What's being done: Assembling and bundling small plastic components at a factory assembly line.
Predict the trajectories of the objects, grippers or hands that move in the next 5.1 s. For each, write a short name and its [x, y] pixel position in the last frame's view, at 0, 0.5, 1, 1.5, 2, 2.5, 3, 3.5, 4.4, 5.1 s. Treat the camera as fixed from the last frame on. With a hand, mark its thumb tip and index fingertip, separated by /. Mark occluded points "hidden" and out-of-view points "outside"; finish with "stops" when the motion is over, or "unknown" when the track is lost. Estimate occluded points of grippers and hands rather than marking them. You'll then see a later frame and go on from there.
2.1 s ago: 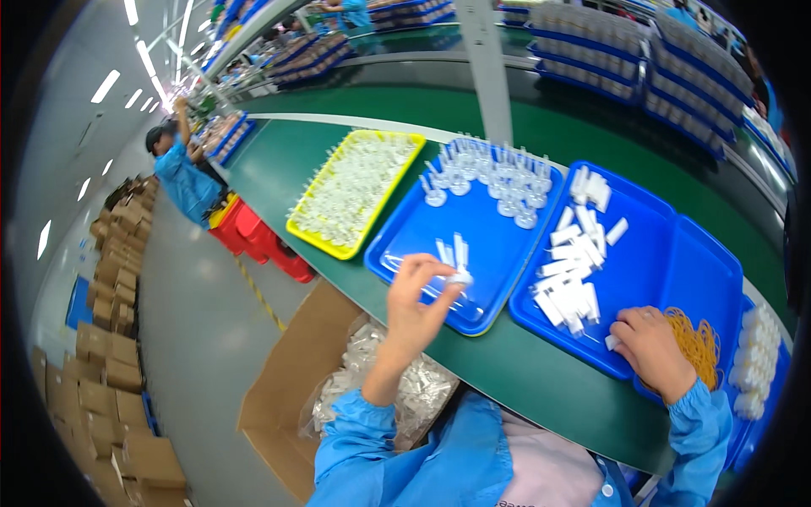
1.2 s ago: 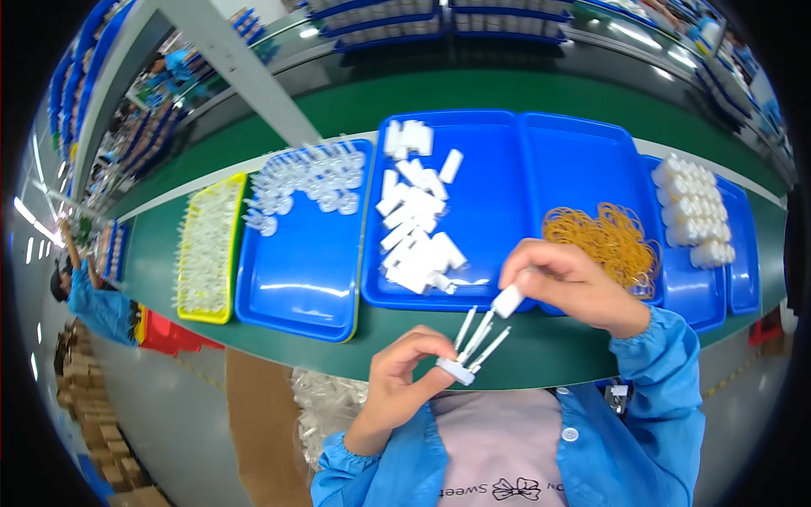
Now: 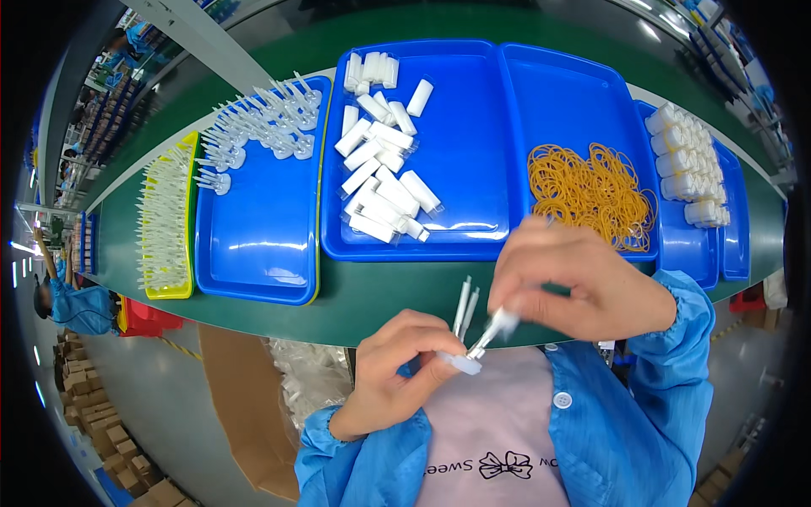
clear pronged plastic base: [464, 355] [444, 329] [333, 312] [384, 306] [411, 315] [410, 321] [385, 296] [433, 308] [393, 285] [437, 301]
white plastic tube: [504, 321] [457, 299] [330, 266] [407, 268] [440, 280] [446, 291] hidden hidden hidden hidden
white plastic tube: hidden hidden hidden [446, 140] [442, 220] [426, 287] [408, 263] [453, 273] hidden hidden
white plastic tube: hidden hidden hidden [469, 201] [469, 201] [469, 201] [457, 179] [444, 209] [400, 245] [456, 268]
white plastic tube: hidden hidden hidden hidden hidden hidden hidden hidden [466, 171] [458, 216]
left hand: [464, 363]/[458, 352] [440, 333]/[428, 312] [332, 314]/[315, 303] [379, 313]/[378, 298] [403, 321]/[412, 308] [400, 311]/[378, 286] [386, 303]/[374, 280] [430, 315]/[427, 303] [392, 286]/[379, 274] [427, 310]/[440, 297]
right hand: [512, 311]/[506, 312] [473, 301]/[450, 282] [435, 214]/[417, 204] [465, 131]/[451, 121] [449, 189]/[438, 198] [436, 261]/[425, 259] [471, 218]/[461, 206] [445, 170]/[441, 168] [447, 183]/[440, 167] [466, 206]/[441, 213]

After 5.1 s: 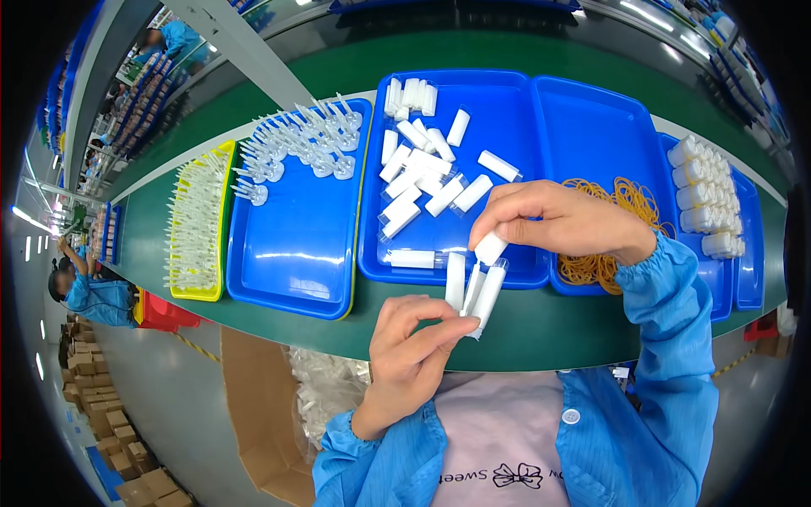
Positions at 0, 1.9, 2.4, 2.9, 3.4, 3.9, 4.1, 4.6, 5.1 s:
clear pronged plastic base: [466, 324] [453, 323] [539, 298] [461, 304] [457, 308] [532, 303] [683, 262] [702, 243] [702, 242]
yellow rubber band: hidden [613, 191] [587, 249] [515, 288] [509, 315] [549, 303] [697, 266] hidden hidden
left hand: [456, 333]/[471, 321] [502, 346]/[494, 286] [558, 302]/[551, 277] [466, 286]/[482, 259] [380, 275]/[488, 252] [514, 310]/[503, 235] [392, 234]/[389, 206] [309, 158]/[307, 155] [322, 169]/[314, 154]
right hand: [500, 238]/[476, 244] [598, 190]/[600, 188] [615, 222]/[605, 236] [551, 340]/[548, 323] [557, 317]/[529, 246] [559, 328]/[573, 288] [697, 282]/[719, 256] [706, 242]/[721, 233] [706, 245]/[722, 234]

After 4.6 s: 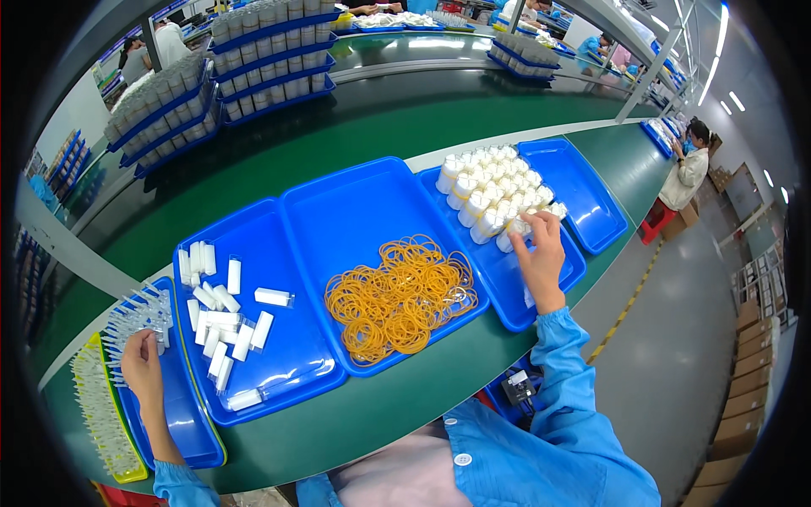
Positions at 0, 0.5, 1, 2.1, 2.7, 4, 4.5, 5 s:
clear pronged plastic base: hidden [156, 342] [163, 390] [291, 460] [299, 443] [279, 433] [280, 437] [263, 433]
white plastic tube: [272, 298] [272, 298] [272, 298] [295, 374] [292, 403] [281, 412] [284, 417] hidden
white plastic tube: hidden hidden hidden [239, 347] [239, 347] [251, 366] [262, 394] [254, 410]
white plastic tube: hidden hidden hidden [227, 349] [227, 349] [227, 349] [227, 349] [245, 338]
left hand: [150, 338]/[148, 335] [162, 344]/[152, 334] [162, 401]/[152, 385] [295, 470]/[281, 455] [303, 448]/[292, 436] [282, 441]/[277, 434] [283, 445]/[279, 439] [266, 438]/[256, 429]
right hand: [514, 235]/[526, 216] [516, 236]/[528, 216] [341, 316]/[329, 291] [298, 323]/[297, 343] [284, 367]/[292, 379] [246, 354]/[233, 340] [255, 371]/[250, 377] [250, 321]/[252, 306]

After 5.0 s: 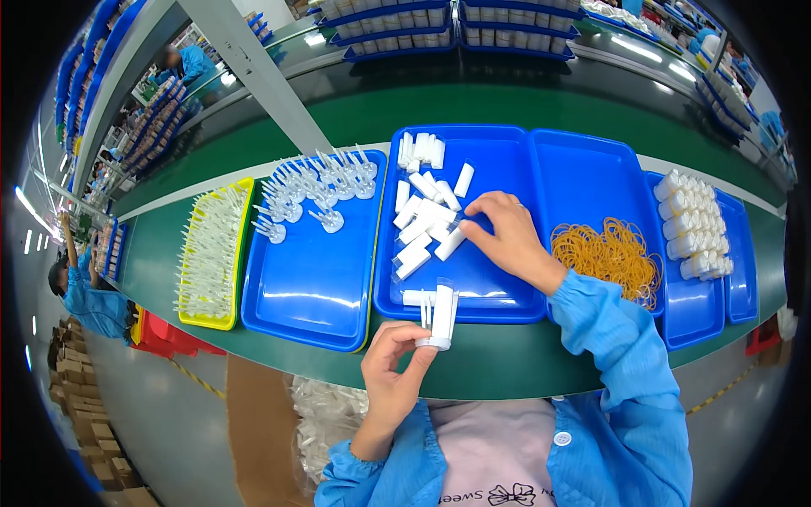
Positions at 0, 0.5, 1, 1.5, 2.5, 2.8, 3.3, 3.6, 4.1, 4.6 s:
clear pronged plastic base: [432, 338] [433, 348] [447, 361] [434, 375] [433, 366] [429, 361] [465, 386] [443, 374] [450, 356] [520, 343]
white plastic tube: [442, 313] [453, 321] [469, 336] [459, 346] hidden hidden hidden hidden hidden hidden
white plastic tube: [451, 242] [466, 254] [471, 283] [436, 338] [449, 337] [448, 349] hidden hidden hidden hidden
white plastic tube: hidden hidden hidden hidden [437, 288] [432, 325] hidden hidden hidden hidden
yellow rubber band: hidden hidden hidden hidden hidden hidden hidden [574, 249] [602, 214] hidden
left hand: [432, 345]/[427, 332] [429, 352]/[433, 337] [441, 363]/[449, 354] [424, 373]/[416, 359] [428, 370]/[437, 362] [434, 376]/[431, 359] [453, 386]/[477, 326] [419, 351]/[461, 320] [496, 362]/[478, 322] [535, 348]/[531, 320]
right hand: [466, 228]/[472, 216] [480, 225]/[471, 231] [474, 249]/[466, 257] [440, 307]/[431, 306] [414, 272]/[424, 281] [411, 321]/[421, 316] [496, 295]/[490, 256] [574, 247]/[576, 247] [609, 207]/[608, 201] [535, 358]/[531, 325]

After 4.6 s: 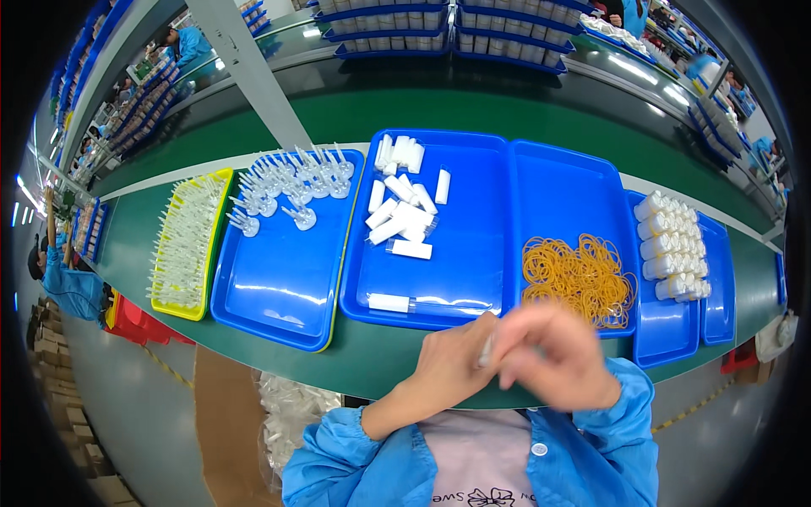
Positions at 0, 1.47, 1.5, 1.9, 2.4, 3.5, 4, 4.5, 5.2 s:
clear pronged plastic base: [487, 354] [627, 306] [643, 302] [662, 288] stops
clear pronged plastic base: [303, 218] [303, 218] [303, 218] [296, 219] [289, 220] [303, 267] [301, 332] [348, 356] [408, 368]
left hand: [502, 360]/[499, 332] [407, 322]/[386, 271] [386, 306]/[369, 267] [301, 234]/[298, 210] [283, 237]/[279, 223] [296, 278]/[291, 270] [294, 343]/[287, 333] [327, 359]/[333, 343] [402, 372]/[397, 365]
right hand: [499, 371]/[495, 340] [641, 334]/[652, 306] [653, 326]/[664, 299] [662, 290]/[680, 273] [747, 333]/[737, 306] [403, 246]/[381, 205] [472, 285]/[450, 255] [452, 283]/[432, 266] [472, 279]/[462, 250]

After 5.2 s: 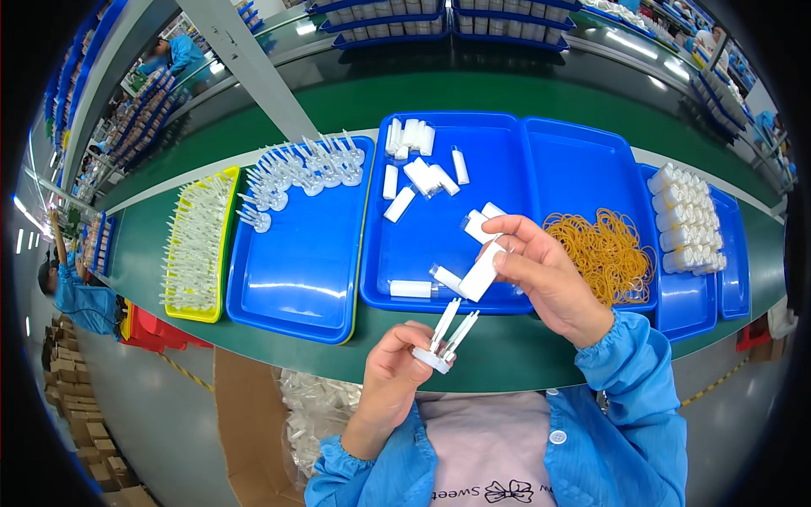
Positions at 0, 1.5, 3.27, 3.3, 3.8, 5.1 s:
clear pronged plastic base: [437, 352] [449, 357] [454, 356] [453, 360] [429, 338] [442, 354]
white plastic tube: [482, 271] [463, 328] [479, 341] [480, 341] hidden hidden
white plastic tube: hidden hidden [468, 330] [467, 332] [442, 309] hidden
white plastic tube: hidden [481, 227] [481, 227] [481, 227] [483, 222] [465, 336]
left hand: [431, 357]/[424, 351] [453, 369]/[437, 352] [447, 368]/[453, 353] [447, 365]/[448, 349] [431, 346]/[423, 333] [439, 359]/[436, 344]
right hand: [497, 257]/[484, 229] [480, 316]/[461, 290] [469, 296]/[469, 291] [465, 304]/[464, 298] [493, 230]/[494, 216] [475, 336]/[459, 327]

